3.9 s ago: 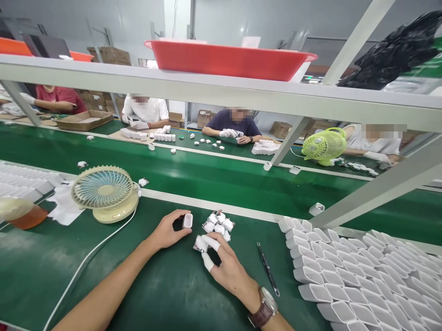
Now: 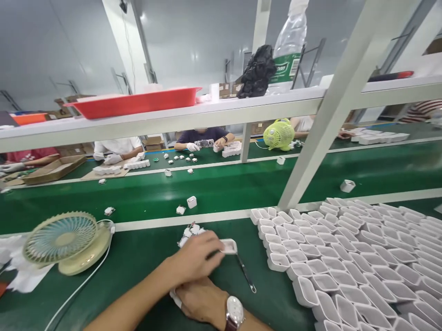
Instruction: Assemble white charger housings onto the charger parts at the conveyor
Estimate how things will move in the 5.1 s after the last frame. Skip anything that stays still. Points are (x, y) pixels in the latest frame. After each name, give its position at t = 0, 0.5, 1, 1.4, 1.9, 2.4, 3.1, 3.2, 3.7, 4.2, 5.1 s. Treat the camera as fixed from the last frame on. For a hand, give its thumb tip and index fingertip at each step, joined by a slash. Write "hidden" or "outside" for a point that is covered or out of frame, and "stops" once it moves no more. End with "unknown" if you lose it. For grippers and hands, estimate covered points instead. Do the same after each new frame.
white charger housing: (227, 246) (138, 249) (136, 248) (139, 254) (139, 257) (146, 257) (145, 261) (146, 261) (147, 262) (154, 265) (149, 257)
white-padded charger circuit board: (181, 210) (181, 210) (185, 209) (159, 266) (171, 269) (168, 260) (163, 263) (163, 263) (160, 264) (166, 270) hidden
left hand: (221, 251)/(223, 252) (156, 252)/(156, 247) (155, 258)/(153, 234) (159, 259)/(154, 238) (153, 264)/(154, 236) (162, 270)/(166, 247) (162, 276)/(165, 247) (162, 276)/(165, 246) (163, 277)/(167, 246) (168, 286)/(174, 253) (161, 264)/(161, 264)
right hand: (172, 293)/(170, 283) (183, 237)/(175, 227) (185, 211)/(183, 206) (176, 268)/(158, 264) (184, 274)/(173, 264) (184, 268)/(171, 249) (183, 275)/(171, 254) (183, 275)/(171, 254) (180, 278)/(168, 254) (178, 276)/(169, 259) (179, 277)/(173, 256)

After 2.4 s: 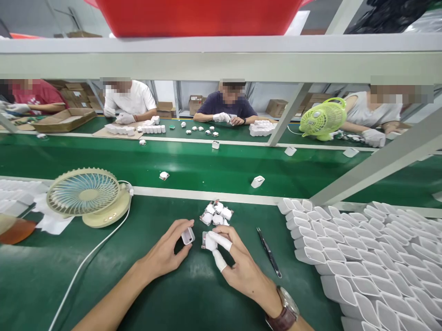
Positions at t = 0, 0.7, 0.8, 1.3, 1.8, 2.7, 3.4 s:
white charger housing: (188, 235) (190, 240) (190, 240) (190, 241) (198, 245) (197, 240) (210, 243)
white-padded charger circuit board: (209, 241) (201, 242) (200, 241) (198, 242) (199, 246) hidden hidden
left hand: (187, 242)/(194, 221) (188, 247)/(195, 222) (188, 247)/(195, 221) (189, 248)/(196, 221) (194, 257)/(202, 229) (190, 238)/(189, 237) (204, 244)/(205, 243)
right hand: (218, 247)/(207, 227) (215, 253)/(206, 232) (215, 253)/(206, 232) (211, 255)/(204, 233) (208, 252)/(200, 235) (209, 253)/(203, 232) (209, 251)/(207, 232)

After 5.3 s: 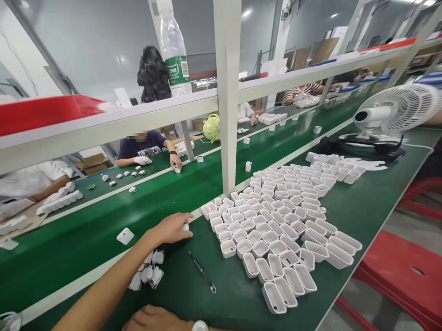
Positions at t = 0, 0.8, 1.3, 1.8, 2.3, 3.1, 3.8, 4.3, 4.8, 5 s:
white charger housing: (228, 248) (221, 254) (125, 288) (126, 319) (133, 319) (137, 317) (138, 319) (135, 322) (145, 318) (143, 319)
white-padded charger circuit board: hidden hidden hidden (166, 294) (146, 292) (118, 324) outside outside (128, 325) (125, 327)
left hand: (188, 231)/(192, 217) (214, 256)/(217, 261) (110, 297)/(117, 294) outside/(119, 298) (123, 329)/(130, 304) outside/(124, 303) outside/(123, 306) outside/(124, 305) outside/(131, 309) outside/(129, 322)
right hand: outside outside (166, 276)/(164, 269) (167, 300)/(168, 281) (148, 302)/(136, 288) (133, 325)/(114, 306) outside/(101, 319) outside/(106, 316) (131, 328)/(121, 317) (130, 329)/(116, 321)

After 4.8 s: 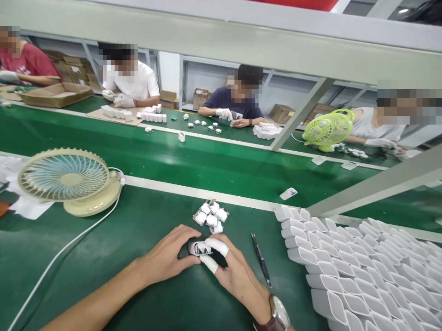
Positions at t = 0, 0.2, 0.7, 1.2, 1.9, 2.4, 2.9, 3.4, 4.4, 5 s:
white charger housing: (200, 248) (201, 248) (202, 247) (203, 250) (203, 250) (202, 251) (202, 251) (203, 254) (198, 244) (190, 233)
left hand: (197, 256)/(202, 237) (195, 253)/(200, 246) (193, 252)/(199, 247) (194, 256)/(200, 253) (195, 252)/(200, 255) (195, 255)/(199, 256) (196, 257)/(199, 257) (200, 260)/(203, 246) (201, 247)/(200, 233) (192, 237)/(190, 219)
right hand: (207, 255)/(203, 240) (207, 255)/(200, 241) (208, 258)/(201, 243) (212, 262)/(205, 247) (209, 260)/(201, 257) (207, 260)/(199, 245) (207, 259)/(196, 244) (209, 252)/(204, 239) (198, 257)/(198, 239) (257, 247)/(249, 239)

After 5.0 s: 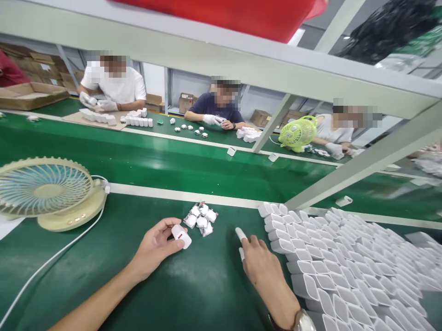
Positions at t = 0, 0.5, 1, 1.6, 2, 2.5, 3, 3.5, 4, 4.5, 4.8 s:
white charger housing: (181, 236) (172, 248) (172, 243) (180, 243) (177, 242) (178, 249) (189, 255) (174, 195) (218, 185) stops
white charger housing: hidden hidden hidden hidden hidden hidden hidden (284, 245) (284, 245) (271, 241) (191, 207)
black tweezers: (243, 250) (235, 235) (211, 248) (207, 255) (214, 251) (226, 242) (227, 233) stops
left hand: (184, 240)/(181, 222) (185, 242)/(183, 223) (188, 241)/(183, 226) (193, 246)/(186, 233) (190, 243)/(185, 233) (185, 249)/(187, 236) (183, 256)/(189, 247) (169, 195)/(166, 187) (243, 209)/(245, 203) (274, 244)/(270, 244) (196, 210)/(190, 208)
right hand: (244, 243)/(237, 236) (227, 232)/(221, 216) (200, 244)/(194, 231) (199, 251)/(190, 238) (203, 247)/(196, 236) (237, 235)/(222, 228) (194, 263)/(191, 256) (172, 293)/(183, 287) (172, 278)/(172, 275) (180, 284)/(184, 283) (183, 270)/(188, 268)

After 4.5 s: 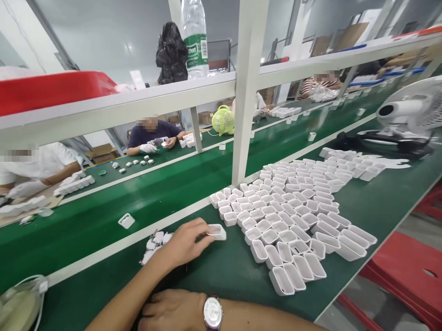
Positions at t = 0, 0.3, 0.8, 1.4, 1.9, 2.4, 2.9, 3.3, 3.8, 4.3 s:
white charger housing: (216, 232) (135, 249) (126, 280) (129, 286) (126, 289) (126, 289) (131, 292) (132, 293) (136, 295) (146, 291)
white-padded charger circuit board: hidden hidden hidden (139, 316) (148, 298) (138, 287) (127, 295) (122, 297) (124, 299) (140, 292)
left hand: (210, 235)/(211, 237) (133, 251)/(132, 250) (125, 293)/(125, 272) (122, 292)/(127, 277) (126, 293)/(131, 279) (123, 296)/(125, 272) (126, 301)/(117, 272) (128, 301)/(121, 272) (133, 306)/(129, 271) (135, 309)/(141, 292)
right hand: outside (144, 323)/(151, 316) (175, 243)/(163, 238) (155, 302)/(130, 317) (154, 305)/(152, 300) (148, 289)/(131, 278) (147, 296)/(123, 281) (144, 297)/(117, 284) (139, 306)/(118, 285) (143, 297)/(134, 289)

